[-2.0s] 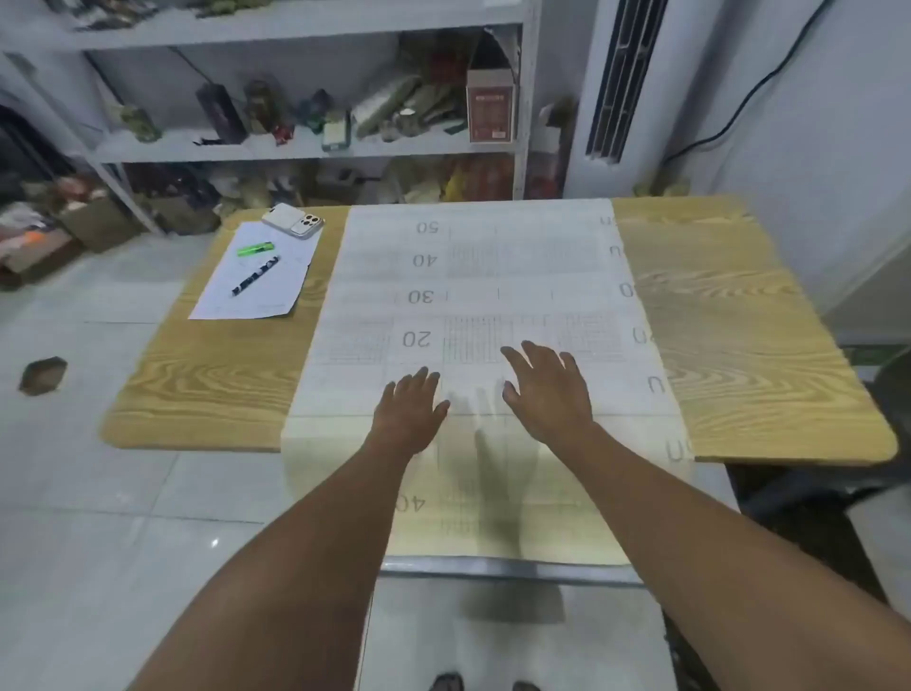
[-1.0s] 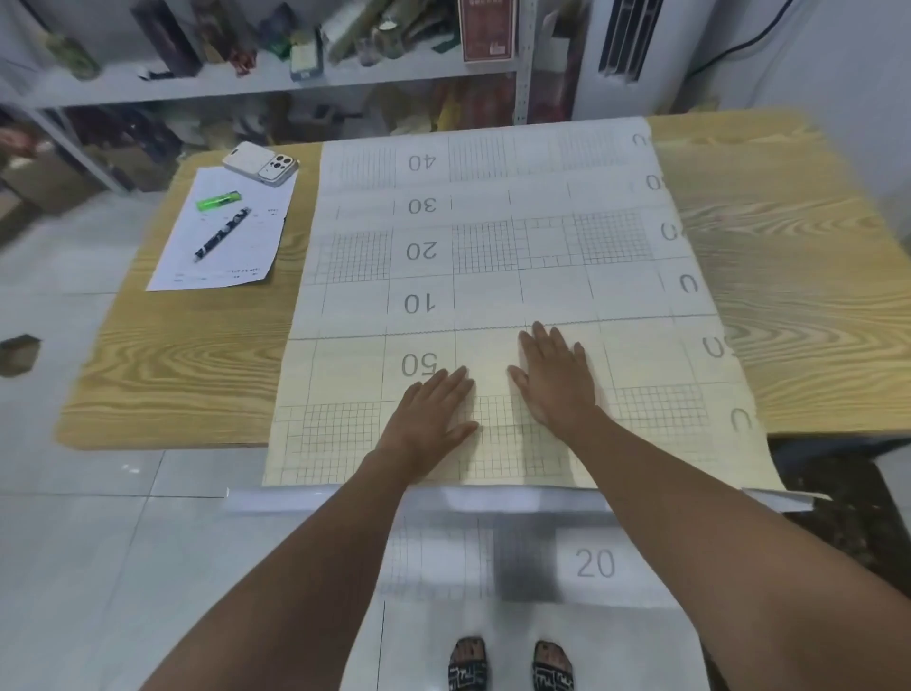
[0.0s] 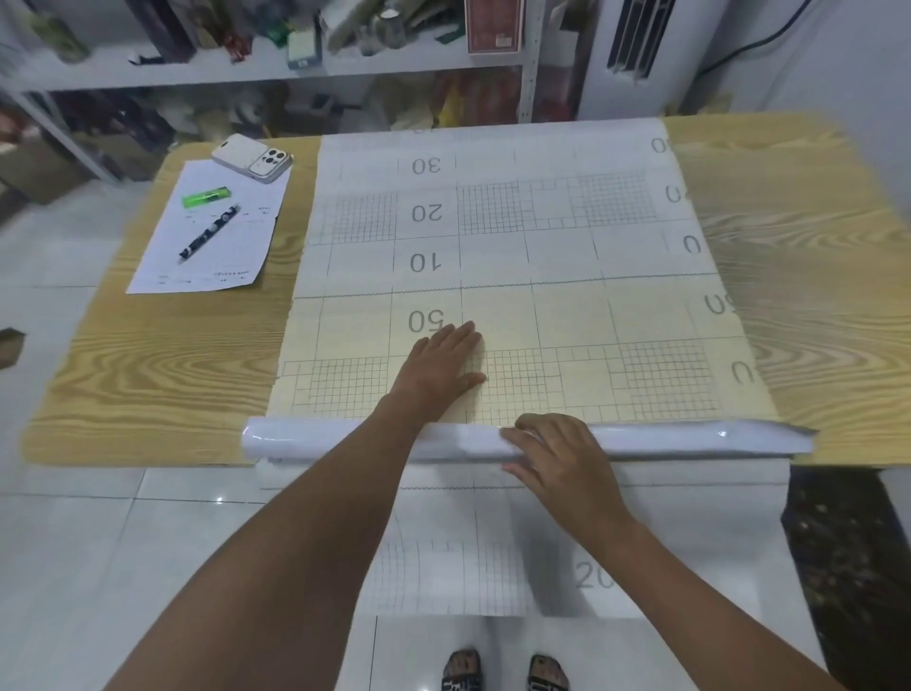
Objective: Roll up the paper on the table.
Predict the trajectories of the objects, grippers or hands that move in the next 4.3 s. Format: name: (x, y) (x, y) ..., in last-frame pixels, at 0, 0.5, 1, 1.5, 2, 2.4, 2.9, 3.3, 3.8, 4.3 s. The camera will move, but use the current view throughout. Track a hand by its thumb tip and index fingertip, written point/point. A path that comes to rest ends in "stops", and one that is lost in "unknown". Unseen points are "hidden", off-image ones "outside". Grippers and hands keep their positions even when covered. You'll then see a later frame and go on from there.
left hand: (482, 369)/(475, 326) (491, 461)/(493, 438) (455, 459)/(484, 417) (461, 453)/(477, 420) (452, 450)/(458, 430) (444, 436)/(464, 420) (445, 454)/(459, 418) (431, 434)/(457, 412) (452, 435)/(456, 395) (430, 450)/(447, 432)
right hand: (505, 459)/(511, 432) (507, 448)/(511, 432) (510, 441)/(515, 431) (519, 447)/(528, 423) (527, 430)/(537, 426) (533, 431)/(536, 435) (522, 417)/(535, 407) (517, 442)/(532, 417) (525, 423)/(529, 417) (526, 462)/(533, 436)

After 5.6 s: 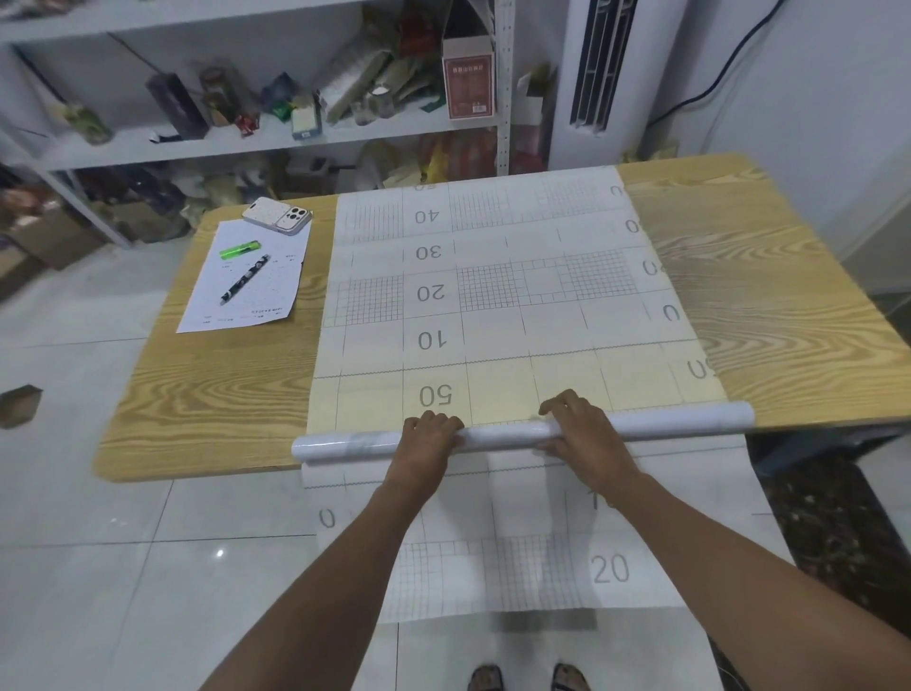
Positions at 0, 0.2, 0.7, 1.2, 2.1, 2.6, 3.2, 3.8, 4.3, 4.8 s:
left hand: (439, 440)/(457, 429) (439, 468)/(454, 444) (447, 441)/(455, 419) (441, 433)/(448, 428) (431, 458)/(440, 432) (419, 452)/(438, 417) (424, 462)/(438, 423) (428, 464)/(443, 427) (423, 462)/(432, 436) (404, 465)/(425, 423)
right hand: (540, 443)/(543, 415) (540, 440)/(546, 426) (544, 424)/(545, 419) (537, 436)/(540, 415) (532, 424)/(538, 411) (536, 428)/(541, 410) (538, 418)/(541, 409) (542, 436)/(549, 418) (539, 421)/(542, 413) (534, 439)/(545, 414)

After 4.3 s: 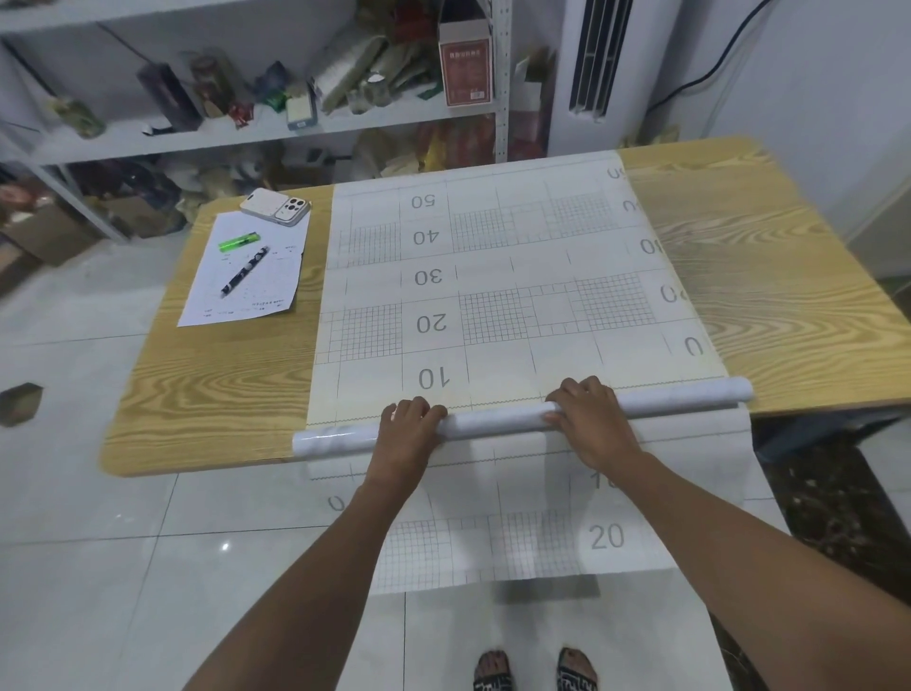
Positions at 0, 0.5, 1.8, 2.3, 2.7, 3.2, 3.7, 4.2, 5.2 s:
left hand: (430, 451)/(438, 425) (411, 455)/(431, 412) (432, 450)/(432, 408) (400, 455)/(425, 415) (410, 446)/(431, 408) (416, 445)/(427, 398) (405, 450)/(423, 408) (416, 426)/(422, 407) (414, 439)/(421, 410)
right hand: (546, 408)/(548, 401) (541, 426)/(551, 402) (575, 424)/(566, 403) (566, 419)/(566, 402) (569, 419)/(576, 397) (570, 413)/(571, 390) (554, 410)/(567, 388) (556, 399)/(571, 387) (576, 412)/(570, 392)

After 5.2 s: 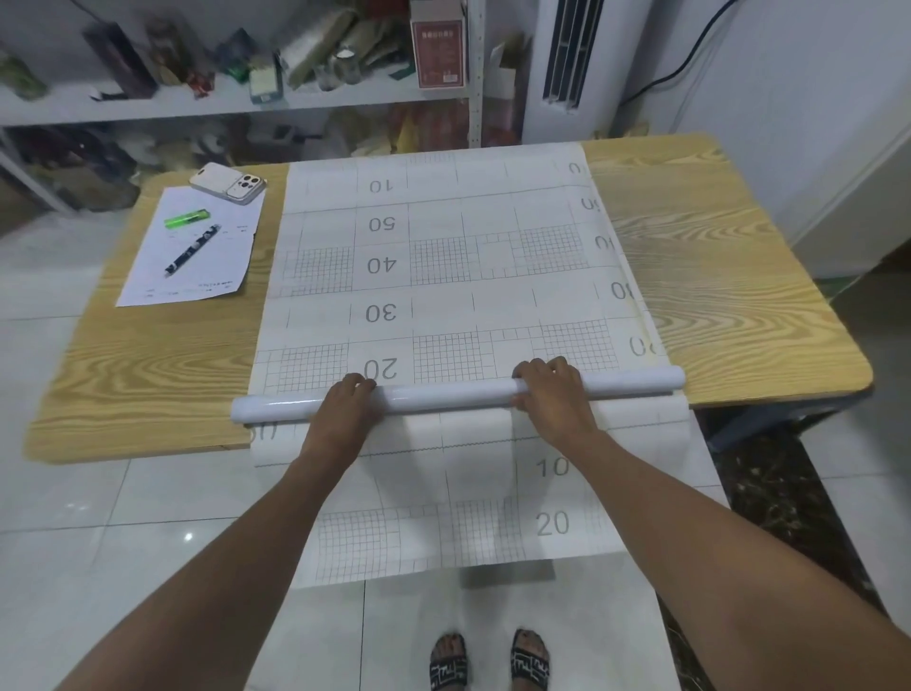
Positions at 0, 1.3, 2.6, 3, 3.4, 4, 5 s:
left hand: (361, 427)/(370, 398) (373, 423)/(366, 388) (364, 432)/(363, 391) (347, 432)/(357, 402) (333, 425)/(361, 383) (353, 438)/(360, 409) (366, 439)/(361, 399)
right hand: (525, 401)/(519, 382) (520, 404)/(523, 388) (513, 397)/(515, 375) (515, 398)/(521, 384) (516, 422)/(526, 386) (534, 410)/(532, 387) (514, 402)/(523, 379)

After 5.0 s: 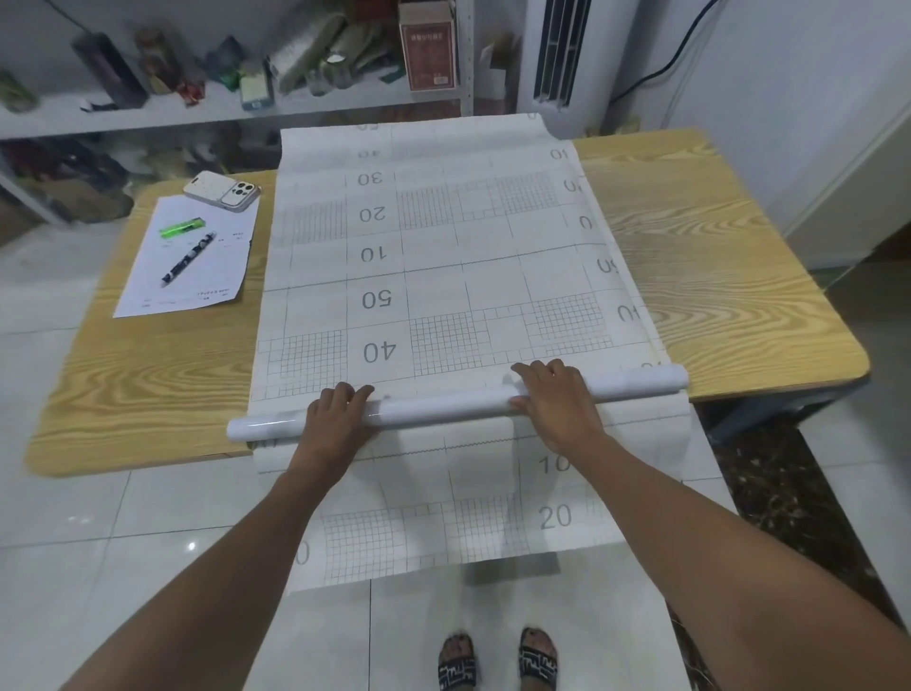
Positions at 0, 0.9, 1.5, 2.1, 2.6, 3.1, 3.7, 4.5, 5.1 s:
left hand: (369, 442)/(363, 403) (343, 435)/(363, 390) (356, 439)/(357, 410) (350, 432)/(357, 402) (356, 441)/(348, 404) (330, 446)/(350, 400) (350, 425)/(357, 397) (359, 431)/(360, 395) (347, 413)/(361, 383)
right hand: (515, 401)/(523, 378) (514, 421)/(529, 397) (526, 404)/(535, 394) (519, 418)/(532, 390) (513, 412)/(525, 381) (519, 412)/(530, 384) (518, 395)/(529, 376) (520, 392)/(532, 376) (512, 403)/(530, 377)

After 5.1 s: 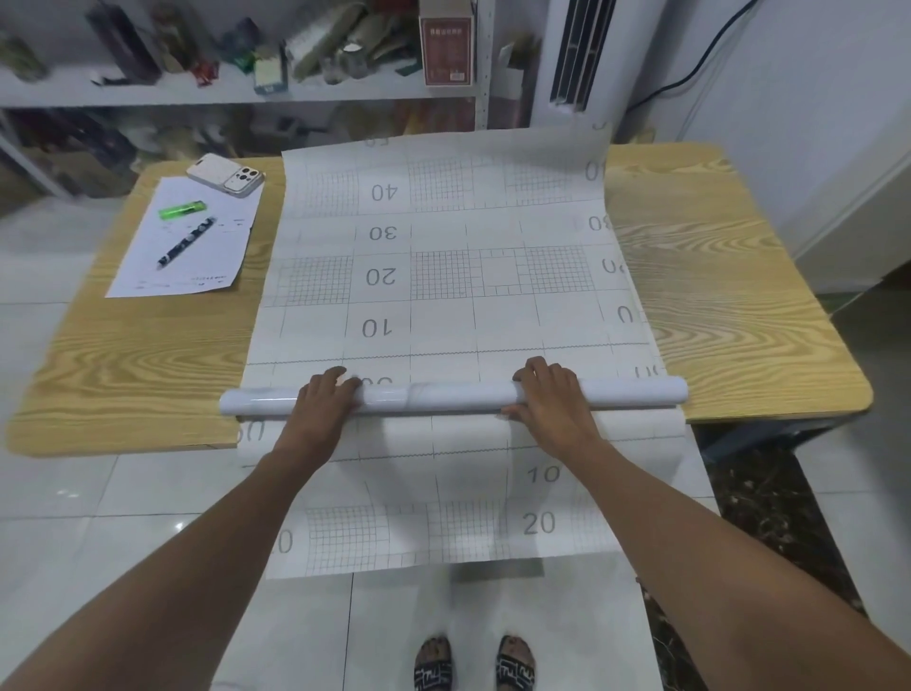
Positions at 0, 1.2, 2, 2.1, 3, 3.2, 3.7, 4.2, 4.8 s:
grid-backed white paper sheet with rolled end: (448, 281) (446, 293) (450, 298) (449, 303) (448, 305) (449, 309) (448, 312) (448, 315) (452, 321)
left hand: (336, 413)/(352, 382) (369, 423)/(359, 384) (332, 433)/(354, 395) (340, 443)/(352, 399) (327, 437)/(353, 396) (354, 434)/(350, 387) (352, 420)/(352, 393) (331, 433)/(348, 394) (349, 417)/(353, 387)
right hand: (505, 413)/(525, 387) (502, 405)/(513, 382) (507, 419)/(522, 392) (508, 413)/(520, 390) (505, 421)/(518, 389) (498, 415)/(513, 373) (500, 402)/(517, 385) (505, 411)/(517, 383) (509, 403)/(524, 380)

